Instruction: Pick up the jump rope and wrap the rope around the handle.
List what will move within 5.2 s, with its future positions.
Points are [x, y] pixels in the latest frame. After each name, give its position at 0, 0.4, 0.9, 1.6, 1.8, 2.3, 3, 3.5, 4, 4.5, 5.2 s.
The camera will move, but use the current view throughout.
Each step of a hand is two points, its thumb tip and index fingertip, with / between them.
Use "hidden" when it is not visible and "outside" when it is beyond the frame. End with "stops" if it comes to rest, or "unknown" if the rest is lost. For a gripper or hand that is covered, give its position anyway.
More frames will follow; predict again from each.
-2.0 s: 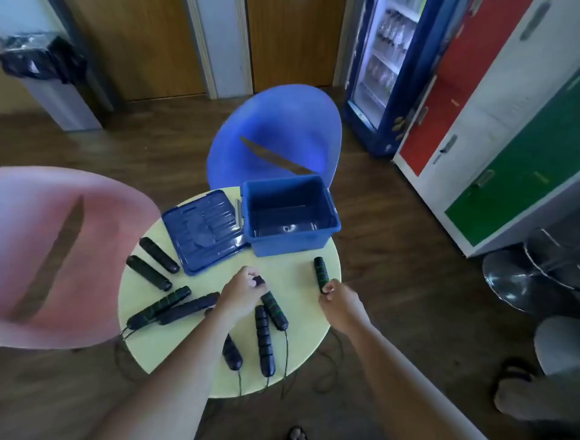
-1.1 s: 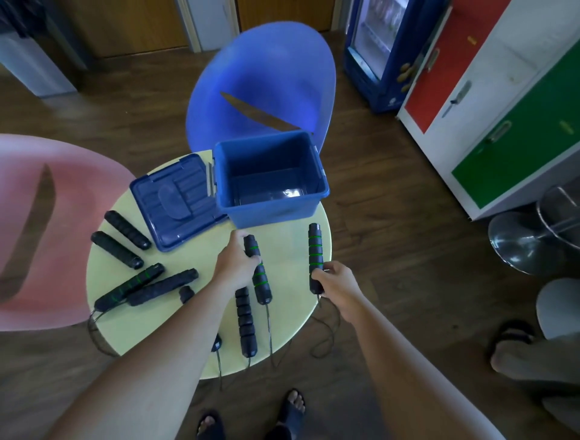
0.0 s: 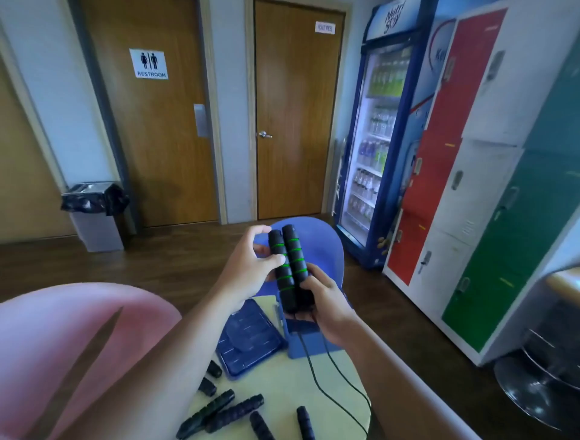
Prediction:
jump rope with green-striped black handles: [290, 268] [277, 253] [299, 236] [298, 173] [295, 181] [281, 147] [264, 146] [293, 211] [286, 181] [250, 156] [298, 193]
left hand: [283, 257]/[274, 230] [258, 253]/[258, 213] [278, 228]/[292, 208] [308, 194]/[294, 193] [305, 198]/[293, 201] [297, 139]/[294, 163] [285, 154]/[259, 157] [295, 227]/[290, 207] [282, 201]/[284, 178] [259, 177]/[238, 151] [286, 216]/[299, 175]
right hand: [301, 282]/[288, 270] [276, 270]/[278, 252] [300, 238]/[294, 227] [357, 161]/[348, 176] [360, 157]/[349, 170] [336, 160]/[326, 175] [321, 203]/[324, 208] [317, 186]/[327, 186] [318, 177]/[316, 189] [300, 207]/[293, 208] [323, 159]/[325, 160]

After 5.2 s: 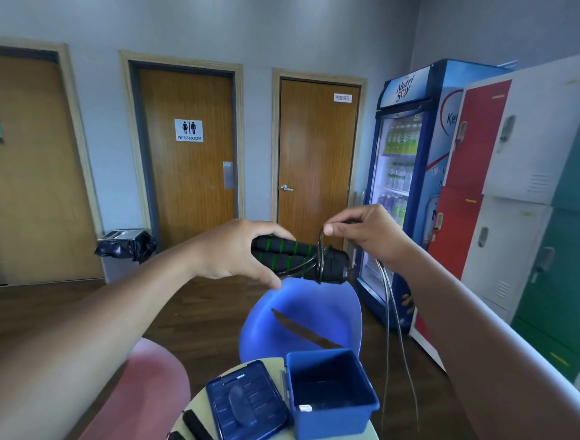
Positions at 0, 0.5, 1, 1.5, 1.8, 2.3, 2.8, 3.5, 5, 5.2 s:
jump rope with green-striped black handles: [297, 259] [297, 227] [271, 229] [296, 268] [312, 267] [294, 199] [278, 241] [311, 293] [298, 231] [279, 215]
left hand: [281, 285]/[296, 245] [292, 243]/[294, 231] [273, 246]/[262, 222] [283, 287]/[297, 247] [292, 280]/[311, 248] [288, 209]/[285, 204] [275, 259]/[261, 226] [299, 293]/[298, 270] [273, 215]/[281, 233] [256, 205]/[261, 223]
right hand: [321, 229]/[324, 229] [318, 243]/[309, 255] [306, 264]/[307, 272] [316, 231]/[322, 237] [317, 240]/[326, 260] [313, 253]/[300, 258] [307, 271]/[301, 286] [321, 245]/[332, 261] [297, 249]/[288, 264] [281, 282]/[279, 300]

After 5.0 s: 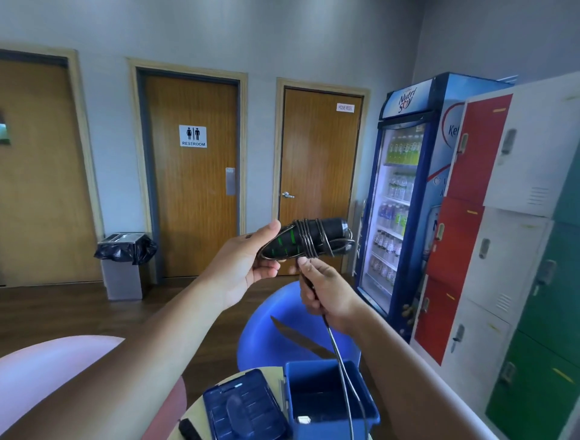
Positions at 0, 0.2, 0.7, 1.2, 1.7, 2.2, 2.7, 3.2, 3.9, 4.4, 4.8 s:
jump rope with green-striped black handles: [302, 239] [284, 223] [270, 260] [295, 301] [253, 288] [263, 278] [259, 282] [272, 286] [269, 263] [264, 254] [268, 257]
left hand: [278, 223]/[285, 241] [261, 212]/[265, 230] [275, 264]/[256, 250] [285, 301]/[286, 274] [258, 255]/[269, 254] [275, 285]/[278, 264] [249, 272]/[257, 257] [283, 298]/[274, 263] [271, 276]/[272, 245] [257, 254]/[263, 236] [260, 234]/[278, 248]
right hand: [301, 258]/[291, 273] [284, 290]/[281, 308] [295, 271]/[305, 285] [293, 274]/[303, 275] [265, 276]/[280, 291] [280, 266]/[286, 278] [285, 268]/[292, 279] [282, 255]/[284, 258] [298, 250]/[299, 255] [291, 245]/[294, 243] [290, 241]/[287, 242]

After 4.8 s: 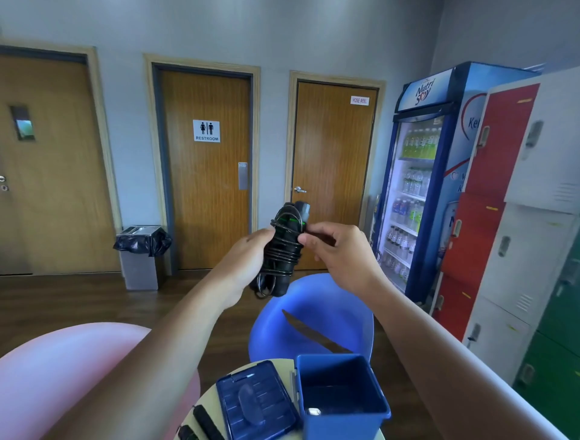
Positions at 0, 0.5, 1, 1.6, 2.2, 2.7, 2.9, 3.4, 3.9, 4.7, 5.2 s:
jump rope with green-striped black handles: [282, 249] [276, 253] [296, 249] [283, 252] [277, 257] [286, 265] [279, 271] [267, 284] [272, 284] [266, 288] [265, 288]
left hand: [274, 227]/[291, 241] [274, 229]/[306, 243] [311, 252]/[303, 226] [294, 249]/[285, 211] [278, 241]/[279, 228] [302, 256]/[305, 224] [293, 263]/[312, 232] [295, 271]/[300, 229] [283, 258]/[295, 234] [281, 260]/[291, 225] [283, 262]/[280, 250]
right hand: [303, 234]/[301, 235] [301, 230]/[315, 228] [303, 220]/[316, 212] [306, 233]/[306, 212] [303, 226]/[312, 226] [307, 233]/[312, 239] [298, 240]/[306, 247] [305, 252]/[295, 253] [300, 245]/[301, 249] [322, 233]/[311, 251] [321, 247]/[308, 254]

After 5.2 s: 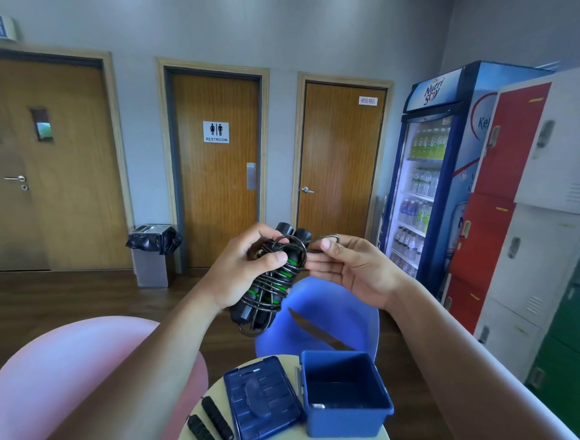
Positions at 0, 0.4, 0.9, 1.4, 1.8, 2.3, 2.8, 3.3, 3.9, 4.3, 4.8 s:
jump rope with green-striped black handles: [270, 279] [277, 285] [283, 287] [267, 263] [260, 274] [245, 290] [239, 291] [250, 277] [242, 283] [262, 294] [323, 297]
left hand: [287, 256]/[285, 245] [295, 260]/[286, 254] [301, 268]/[292, 264] [274, 232]/[261, 203] [245, 227]/[269, 240] [234, 237]/[249, 256] [239, 237]/[250, 256] [233, 260]/[239, 277] [215, 249]/[215, 272] [235, 256]/[240, 291] [314, 293]/[309, 290]
right hand: [323, 242]/[311, 249] [311, 226]/[321, 242] [307, 237]/[302, 241] [294, 233]/[285, 241] [274, 230]/[259, 247] [259, 248]/[250, 270] [259, 253]/[248, 272] [276, 257]/[268, 259] [271, 242]/[269, 277] [300, 265]/[284, 287] [359, 286]/[343, 297]

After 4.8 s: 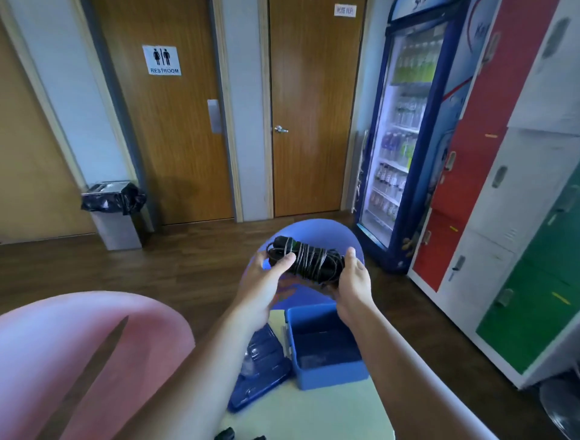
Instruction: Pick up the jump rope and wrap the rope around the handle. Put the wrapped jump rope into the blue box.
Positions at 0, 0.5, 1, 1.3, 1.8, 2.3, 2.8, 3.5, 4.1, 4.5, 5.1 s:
jump rope with green-striped black handles: [306, 260] [334, 290] [348, 337] [350, 348] [351, 351] [344, 341] stops
jump rope with ribbed black handles: hidden hidden outside outside outside outside outside outside [324, 400] [330, 330] [306, 270]
left hand: [295, 258]/[289, 253] [334, 280]/[323, 283] [349, 326]/[340, 331] [351, 337]/[343, 346] [350, 335]/[331, 341] [316, 341]/[315, 341] outside outside [324, 418]/[314, 383] [329, 352]/[320, 320] [268, 271]/[308, 222]
right hand: [350, 243]/[330, 257] [366, 293]/[362, 304] [377, 331]/[371, 328] [376, 333]/[371, 328] [376, 331]/[372, 328] [350, 333]/[345, 339] outside outside [337, 418]/[321, 410] [337, 337]/[326, 331] [288, 271]/[288, 261]

